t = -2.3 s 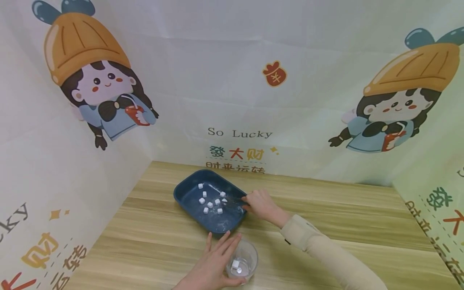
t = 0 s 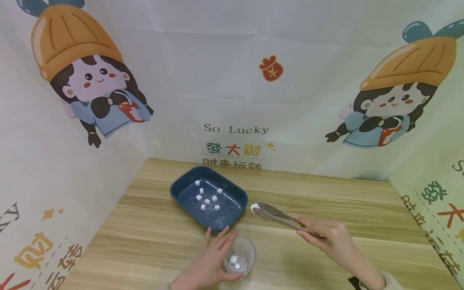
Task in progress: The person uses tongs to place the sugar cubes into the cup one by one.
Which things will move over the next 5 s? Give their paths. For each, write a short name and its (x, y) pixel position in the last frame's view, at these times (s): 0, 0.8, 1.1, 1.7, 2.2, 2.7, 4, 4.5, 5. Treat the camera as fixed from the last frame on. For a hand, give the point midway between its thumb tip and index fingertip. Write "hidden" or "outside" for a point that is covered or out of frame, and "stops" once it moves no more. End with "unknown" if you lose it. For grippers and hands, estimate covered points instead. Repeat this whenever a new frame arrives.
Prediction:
metal tongs: (284, 219) (280, 241) (278, 244) (276, 245) (276, 244) (276, 243) (285, 231) (279, 221) (272, 210)
white sugar cube: (254, 208) (249, 236) (248, 240) (245, 242) (237, 266) stops
right hand: (286, 220) (284, 239) (282, 242) (279, 241) (278, 239) (279, 239) (285, 227) (281, 220) (273, 210)

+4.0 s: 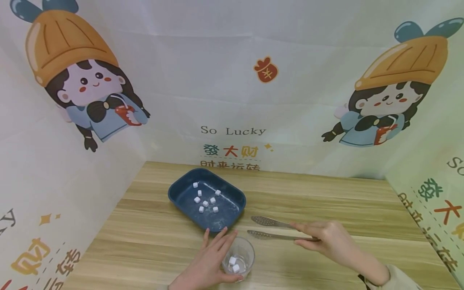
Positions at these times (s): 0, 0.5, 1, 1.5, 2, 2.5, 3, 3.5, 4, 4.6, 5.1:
metal tongs: (283, 231) (277, 222) (269, 211) (264, 201) (259, 195) (253, 192) (246, 192) (241, 194) (235, 198) (232, 202) (231, 205)
right hand: (282, 227) (279, 220) (270, 210) (265, 201) (260, 194) (254, 190) (248, 189) (242, 191) (236, 195) (233, 198) (232, 201)

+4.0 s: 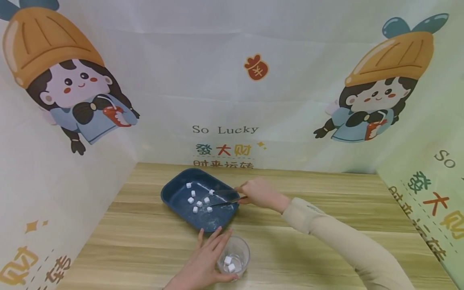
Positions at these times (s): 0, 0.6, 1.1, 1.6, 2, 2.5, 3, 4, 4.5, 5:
metal tongs: (229, 197) (226, 201) (225, 205) (224, 206) (223, 206) (223, 205) (225, 200) (238, 192) (250, 187) (270, 187)
white sugar cube: (210, 209) (210, 209) (210, 209) (210, 209) (210, 209) (208, 208) (208, 201) (215, 187) (226, 178) (245, 172)
right hand: (230, 194) (227, 198) (226, 201) (227, 201) (227, 201) (226, 200) (227, 197) (239, 191) (251, 188) (271, 189)

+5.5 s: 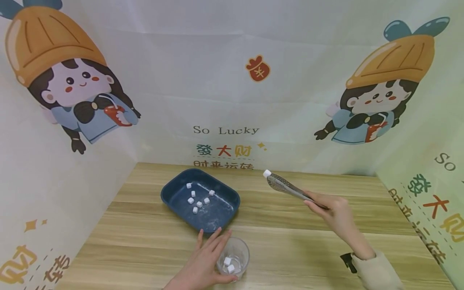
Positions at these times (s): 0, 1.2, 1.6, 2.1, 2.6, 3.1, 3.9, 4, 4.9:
metal tongs: (294, 191) (289, 231) (275, 239) (262, 248) (264, 245) (266, 243) (280, 235) (282, 232) (283, 210)
white sugar cube: (267, 173) (254, 221) (246, 240) (236, 263) stops
right hand: (294, 194) (295, 229) (279, 235) (265, 240) (268, 238) (270, 235) (283, 230) (284, 229) (284, 210)

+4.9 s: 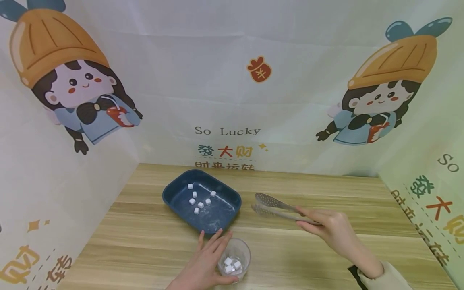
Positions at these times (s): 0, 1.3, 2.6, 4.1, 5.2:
metal tongs: (285, 211) (250, 176) (228, 187) (221, 194) (221, 190)
right hand: (286, 211) (252, 177) (230, 185) (225, 191) (226, 189)

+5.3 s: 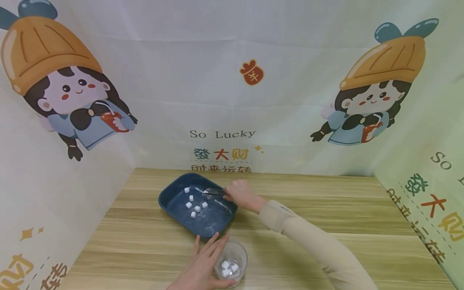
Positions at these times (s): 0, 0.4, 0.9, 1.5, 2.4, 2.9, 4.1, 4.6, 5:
metal tongs: (218, 193) (218, 190) (220, 189) (227, 189) (244, 186) (260, 187) (294, 215) (290, 237) (273, 250)
white sugar cube: (205, 192) (204, 188) (204, 187) (209, 186) (223, 179) (238, 175) (264, 199) (259, 224) (242, 242)
right hand: (222, 192) (222, 189) (222, 189) (228, 187) (245, 187) (259, 188) (293, 217) (293, 237) (278, 247)

